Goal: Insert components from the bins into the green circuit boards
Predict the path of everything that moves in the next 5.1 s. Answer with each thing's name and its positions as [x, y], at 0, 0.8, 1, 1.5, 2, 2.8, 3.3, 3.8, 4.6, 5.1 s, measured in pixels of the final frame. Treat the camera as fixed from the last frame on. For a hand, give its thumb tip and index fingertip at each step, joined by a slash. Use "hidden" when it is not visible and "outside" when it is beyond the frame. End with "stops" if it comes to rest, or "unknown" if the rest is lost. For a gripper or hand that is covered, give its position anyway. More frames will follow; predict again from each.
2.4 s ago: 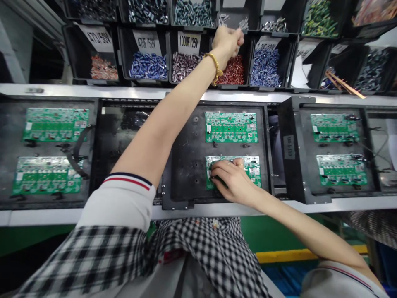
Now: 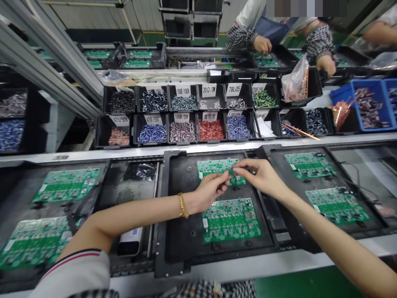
bunch of small black transistors: [225, 181] [236, 214] [234, 213] [232, 200] [224, 198] [217, 200] [213, 205] [213, 195] [206, 200] [210, 204]
left hand: [232, 172]/[230, 180] [248, 208]/[246, 213] [246, 206]/[246, 212] [234, 194]/[239, 200] [230, 191]/[233, 193] [223, 189]/[227, 198] [221, 195]/[225, 199] [221, 187]/[218, 196] [214, 189]/[217, 195] [218, 197]/[220, 199]
right hand: [235, 168]/[234, 169] [253, 197]/[250, 199] [253, 198]/[250, 200] [240, 190]/[239, 193] [238, 178]/[236, 183] [227, 182]/[225, 185] [225, 180]/[223, 185] [220, 186]/[221, 188] [214, 181]/[213, 186] [218, 181]/[217, 183]

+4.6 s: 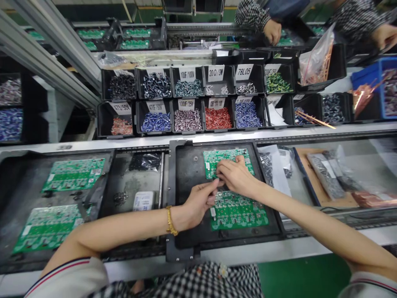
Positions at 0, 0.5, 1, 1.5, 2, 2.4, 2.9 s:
bunch of small black transistors: [215, 190] [219, 195] [250, 216] [236, 211] [241, 218] [242, 217] hidden
left hand: [223, 180]/[225, 186] [227, 187]/[229, 190] [261, 210]/[257, 217] [245, 204]/[250, 208] [254, 211]/[247, 217] [247, 209]/[247, 222] [229, 190]/[234, 190]
right hand: [222, 172]/[220, 176] [226, 172]/[225, 174] [260, 207]/[257, 209] [261, 218]/[256, 223] [260, 222]/[258, 226] [251, 214]/[248, 215] [245, 222]/[242, 227]

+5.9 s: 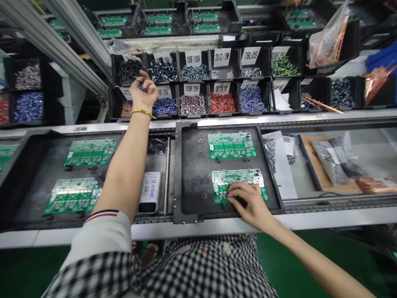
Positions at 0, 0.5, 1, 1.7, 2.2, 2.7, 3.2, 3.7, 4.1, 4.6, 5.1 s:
bunch of blue capacitors: [143, 87] [225, 164] [213, 161] [217, 163] [218, 162] [227, 172] [228, 167] [231, 166] [231, 164] [228, 161] [231, 166]
left hand: [143, 78]/[141, 77] [228, 156]/[225, 165] [217, 157]/[222, 161] [217, 159]/[222, 162] [220, 156]/[224, 160] [236, 161]/[233, 170] [229, 160]/[234, 167] [233, 161]/[239, 162] [233, 161]/[239, 161] [231, 155]/[233, 160] [238, 157]/[242, 163]
right hand: [230, 196]/[228, 200] [237, 177]/[236, 178] [226, 148]/[225, 153] [222, 149]/[221, 152] [223, 154]/[225, 156] [235, 148]/[236, 151] [234, 150]/[236, 152] [234, 149]/[236, 152] [235, 148]/[236, 151] [233, 151]/[236, 153] [250, 147]/[246, 151]

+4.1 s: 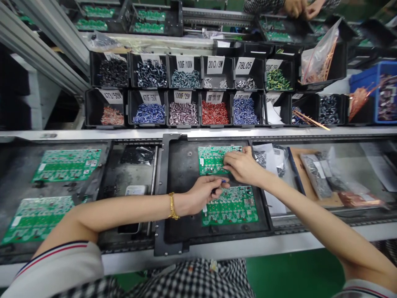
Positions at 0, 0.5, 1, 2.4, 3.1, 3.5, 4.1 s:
bunch of blue capacitors: [221, 185] [218, 181] [221, 187] [203, 201] [214, 217] [214, 200] [213, 203]
left hand: [223, 181]/[230, 181] [221, 175]/[224, 181] [228, 179]/[232, 184] [211, 192]/[218, 190] [224, 200]/[226, 213] [224, 190]/[229, 196] [221, 194]/[223, 202]
right hand: [226, 165]/[227, 168] [224, 169]/[227, 171] [241, 165]/[238, 167] [218, 217]/[219, 218] [229, 207]/[228, 207] [237, 215]/[233, 217] [242, 216]/[236, 219]

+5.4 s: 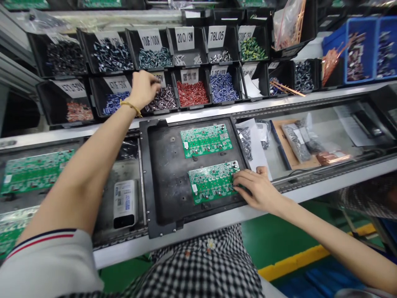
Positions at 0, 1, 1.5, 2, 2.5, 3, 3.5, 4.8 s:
bunch of brown capacitors: [158, 87] [207, 144] [233, 163] [227, 172] [228, 169] [228, 172] [232, 169] [218, 135]
left hand: [162, 85]/[162, 83] [218, 133]/[220, 135] [241, 156]/[239, 161] [231, 165]/[237, 168] [234, 163]/[237, 166] [237, 159]/[236, 172] [242, 161]/[240, 170] [225, 127]/[226, 134]
right hand: [237, 185]/[235, 188] [250, 162]/[251, 167] [242, 157]/[239, 157] [247, 162]/[242, 163] [250, 160]/[242, 164] [242, 164]/[241, 165] [250, 162]/[246, 164] [231, 123]/[229, 126]

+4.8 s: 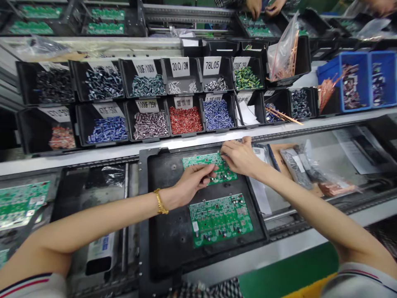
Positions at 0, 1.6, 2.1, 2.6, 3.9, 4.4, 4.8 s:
bunch of black capacitors: hidden hidden hidden [45, 71] [216, 174] [214, 175] [224, 202]
left hand: [217, 165]/[218, 172] [80, 94]/[73, 94] unknown
right hand: [225, 155]/[224, 157] [227, 153]/[225, 156] [224, 146]/[226, 147] [223, 109]/[219, 114] [230, 151]/[227, 155] [231, 152]/[226, 157] [244, 186]/[240, 188]

